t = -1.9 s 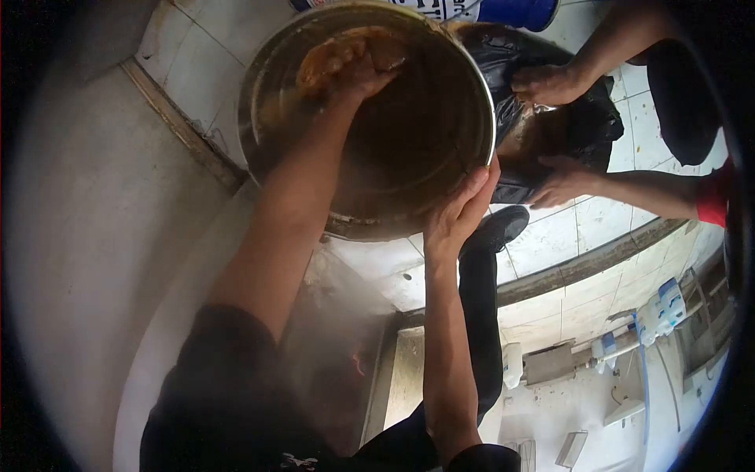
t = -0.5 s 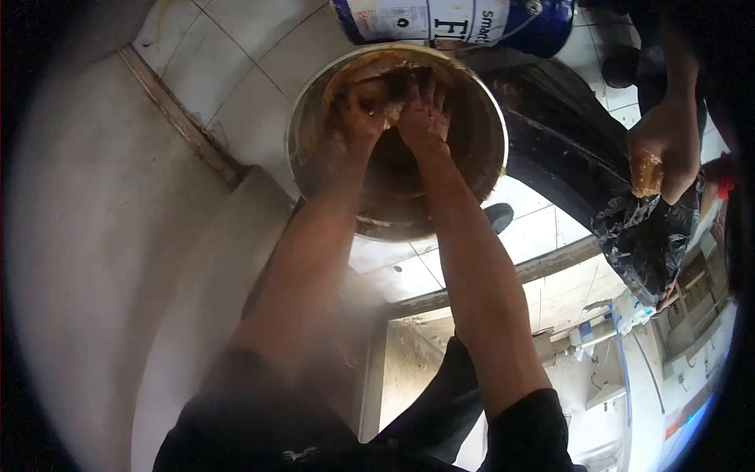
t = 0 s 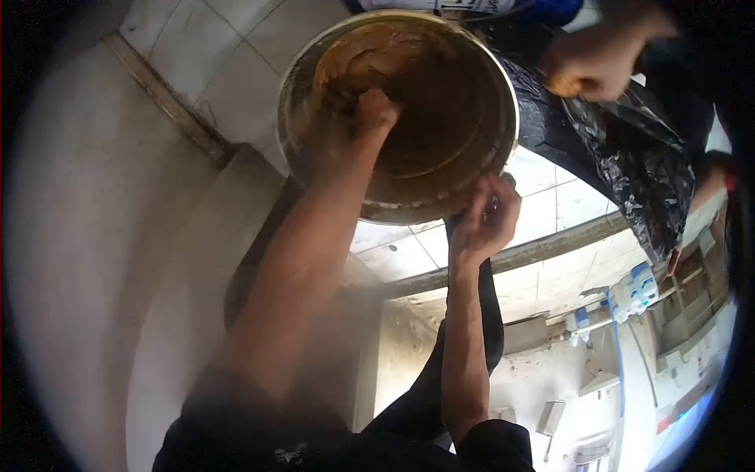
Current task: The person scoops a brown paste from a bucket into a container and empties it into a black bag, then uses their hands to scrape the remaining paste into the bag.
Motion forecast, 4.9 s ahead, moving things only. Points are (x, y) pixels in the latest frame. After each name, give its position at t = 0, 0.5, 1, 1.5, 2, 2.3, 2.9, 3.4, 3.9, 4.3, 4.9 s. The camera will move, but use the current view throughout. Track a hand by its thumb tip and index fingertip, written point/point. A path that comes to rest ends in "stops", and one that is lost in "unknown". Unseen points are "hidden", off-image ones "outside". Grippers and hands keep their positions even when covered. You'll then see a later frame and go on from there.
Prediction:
square metal pan: hidden (433, 168) (501, 209) (469, 183) (400, 79) (386, 73) (382, 92) (386, 118) (403, 159) (437, 189) (566, 183)
left hand: (404, 99)/(381, 90) (399, 103)/(402, 86) (415, 120)/(403, 99) (357, 157)/(360, 130) (345, 166)/(333, 155) (336, 168)/(324, 157) (336, 173)/(333, 151) (349, 153)/(343, 112) (318, 91)/(338, 87) (370, 113)/(400, 119) (596, 147)/(566, 117)
right hand: (491, 186)/(495, 179) (435, 167)/(442, 151) (497, 241)/(510, 228) (484, 248)/(541, 211) (417, 108)/(432, 67) (416, 80)/(421, 48) (400, 98)/(403, 64) (414, 150)/(430, 107) (441, 215)/(450, 173) (469, 240)/(474, 197) (562, 215)/(558, 214)

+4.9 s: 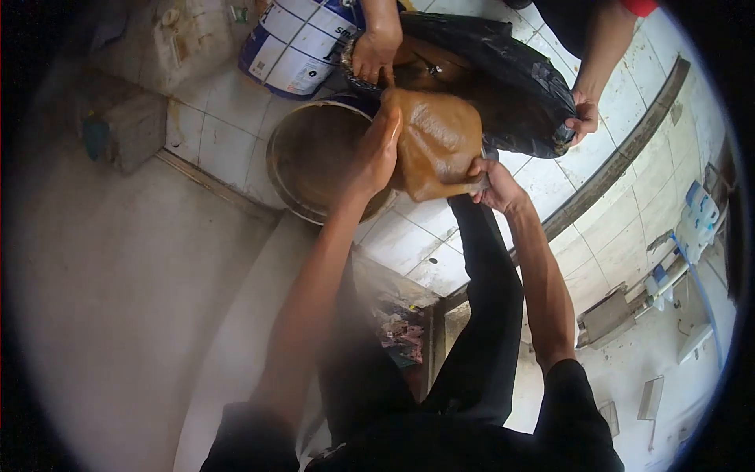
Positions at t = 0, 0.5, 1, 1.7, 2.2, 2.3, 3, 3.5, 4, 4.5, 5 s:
square metal pan: (434, 142) (455, 113) (462, 98) (458, 90) (452, 82) (458, 82) (452, 94) (463, 87) (417, 162) (351, 159) (369, 150)
left hand: (391, 111)/(396, 102) (439, 57)/(435, 74) (448, 51)/(451, 71) (427, 49)/(431, 73) (411, 55)/(416, 79) (428, 50)/(435, 78) (408, 52)/(423, 81) (421, 50)/(435, 91) (362, 141)/(383, 147) (331, 164)/(336, 164) (358, 151)/(358, 151)
right hand: (472, 166)/(467, 168) (499, 127)/(469, 138) (527, 97)/(475, 131) (530, 87)/(481, 132) (504, 81)/(494, 109) (500, 85)/(495, 110) (492, 76)/(499, 78) (514, 63)/(500, 71) (466, 188)/(452, 157) (363, 153)/(369, 156) (349, 146)/(360, 144)

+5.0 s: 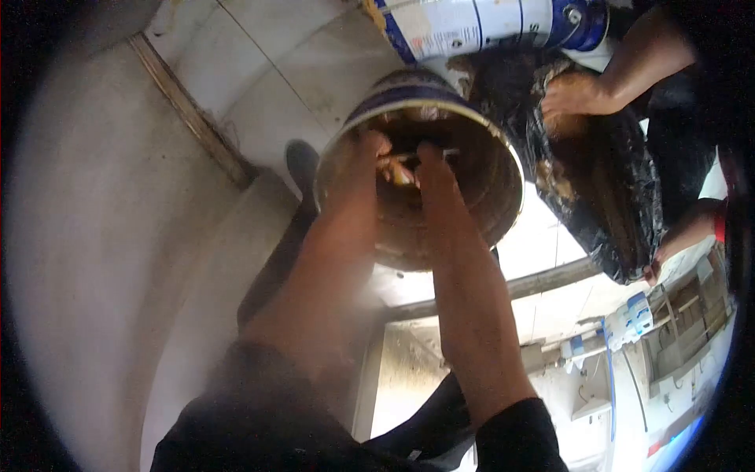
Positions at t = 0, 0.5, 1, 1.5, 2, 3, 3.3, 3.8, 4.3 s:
blue and white bucket with brown paste: (419, 175) (419, 175) (419, 175) (419, 175) (419, 175) (402, 150) (399, 145) stops
square metal pan: (407, 147) (406, 141) (402, 134) (396, 120) (387, 115) (381, 124) (385, 133) (385, 161) (425, 211)
left hand: (383, 136)/(381, 134) (385, 125)/(371, 118) (377, 141)/(376, 140) (381, 115)/(363, 99) (328, 109)/(318, 94) (328, 123)/(337, 96) (323, 119)/(334, 87) (282, 182)/(275, 143) (307, 193)/(350, 170)
right hand: (405, 143)/(414, 144) (413, 137)/(417, 131) (408, 130)/(414, 125) (385, 127)/(392, 118) (390, 123)/(406, 117) (382, 99)/(389, 84) (414, 131)/(411, 128) (421, 196)/(436, 149) (440, 244)/(439, 224)

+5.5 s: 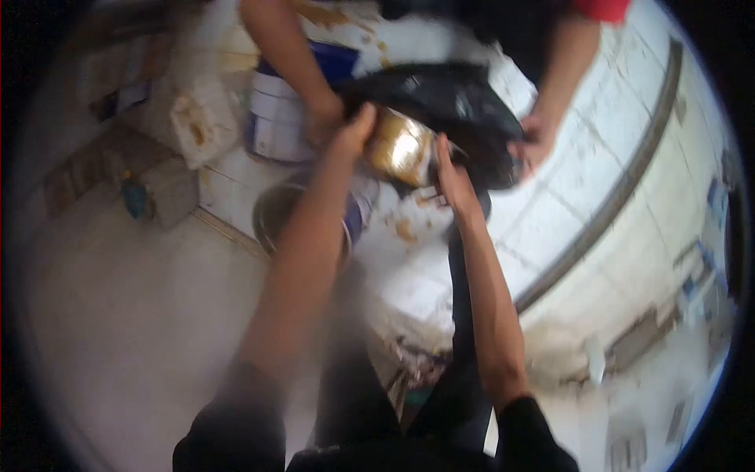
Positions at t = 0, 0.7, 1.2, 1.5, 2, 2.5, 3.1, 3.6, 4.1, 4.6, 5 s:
blue and white bucket with brown paste: (311, 219) (311, 219) (311, 219) (311, 219) (311, 219) (311, 219) (311, 219) (311, 219) (299, 231) (308, 225) (324, 228)
square metal pan: (401, 146) (405, 136) (401, 133) (401, 133) (396, 157) (399, 162) (331, 257) (317, 223) (312, 209) (320, 203) (344, 201)
left hand: (369, 103)/(367, 117) (369, 103)/(378, 124) (360, 103)/(368, 128) (357, 98)/(363, 128) (353, 111)/(357, 127) (351, 145)/(360, 145) (282, 258)/(292, 240) (298, 237)/(307, 232) (291, 254)/(288, 244) (301, 261)/(299, 254) (311, 265)/(309, 253)
right hand: (438, 140)/(434, 176) (430, 142)/(430, 182) (426, 141)/(427, 185) (427, 143)/(424, 187) (437, 171)/(411, 181) (426, 191)/(413, 177) (355, 288)/(363, 259) (320, 225)/(335, 199) (322, 207)/(303, 191) (331, 201)/(305, 197) (350, 209)/(333, 181)

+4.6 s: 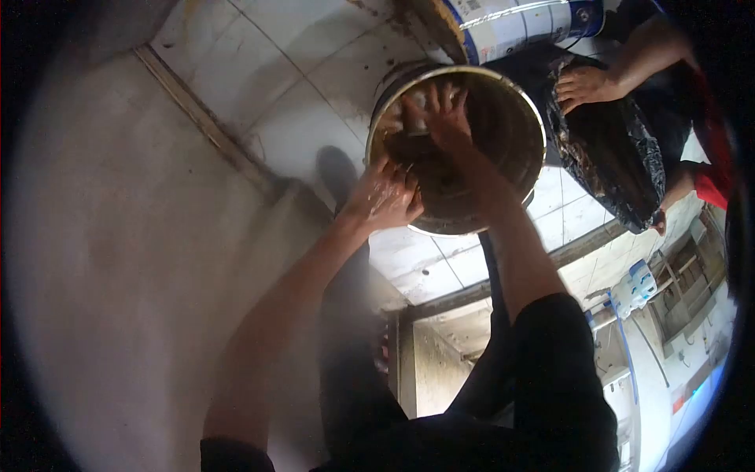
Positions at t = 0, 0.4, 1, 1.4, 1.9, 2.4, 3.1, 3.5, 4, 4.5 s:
blue and white bucket with brown paste: (455, 149) (467, 164) (474, 177) (472, 173) (465, 173) (465, 174) (477, 173) stops
square metal pan: (419, 116) (439, 130) (428, 134) (429, 138) (429, 153) (433, 166) (454, 183) (488, 230) (515, 237) (558, 230)
left hand: (418, 195)/(407, 180) (420, 204)/(418, 184) (421, 198)/(413, 174) (412, 200)/(392, 179) (410, 206)/(390, 178) (409, 200)/(389, 178) (435, 229)/(414, 174) (442, 202)/(461, 179) (473, 202)/(486, 190) (554, 218)/(538, 198)
right hand: (430, 121)/(406, 96) (441, 142)/(441, 100) (446, 147)/(452, 107) (440, 146)/(457, 111) (427, 146)/(443, 114) (432, 149)/(439, 116) (484, 196)/(481, 174) (503, 236)/(497, 218) (520, 254)/(522, 231) (545, 251)/(537, 229)

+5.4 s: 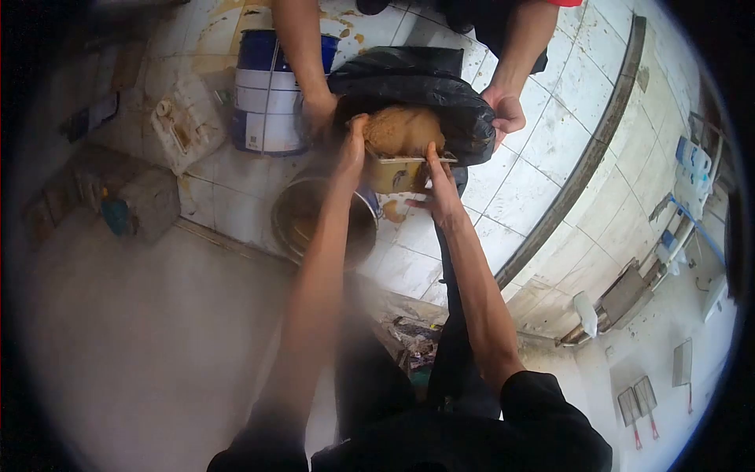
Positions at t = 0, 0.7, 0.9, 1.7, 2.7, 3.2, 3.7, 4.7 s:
square metal pan: (401, 156) (386, 146) (385, 144) (374, 148) (366, 154) (375, 146) (373, 147) (384, 147)
left hand: (357, 114)/(364, 119) (356, 107)/(365, 122) (350, 104)/(364, 120) (339, 90)/(338, 114) (349, 80)/(321, 98) (373, 74)/(334, 89) (372, 75)/(330, 89) (359, 118)/(341, 113)
right hand: (433, 146)/(431, 154) (423, 142)/(439, 148) (433, 128)/(442, 132) (434, 136)/(431, 144) (420, 150)/(418, 153) (425, 147)/(421, 154) (419, 152)/(413, 161) (407, 168)/(413, 164)

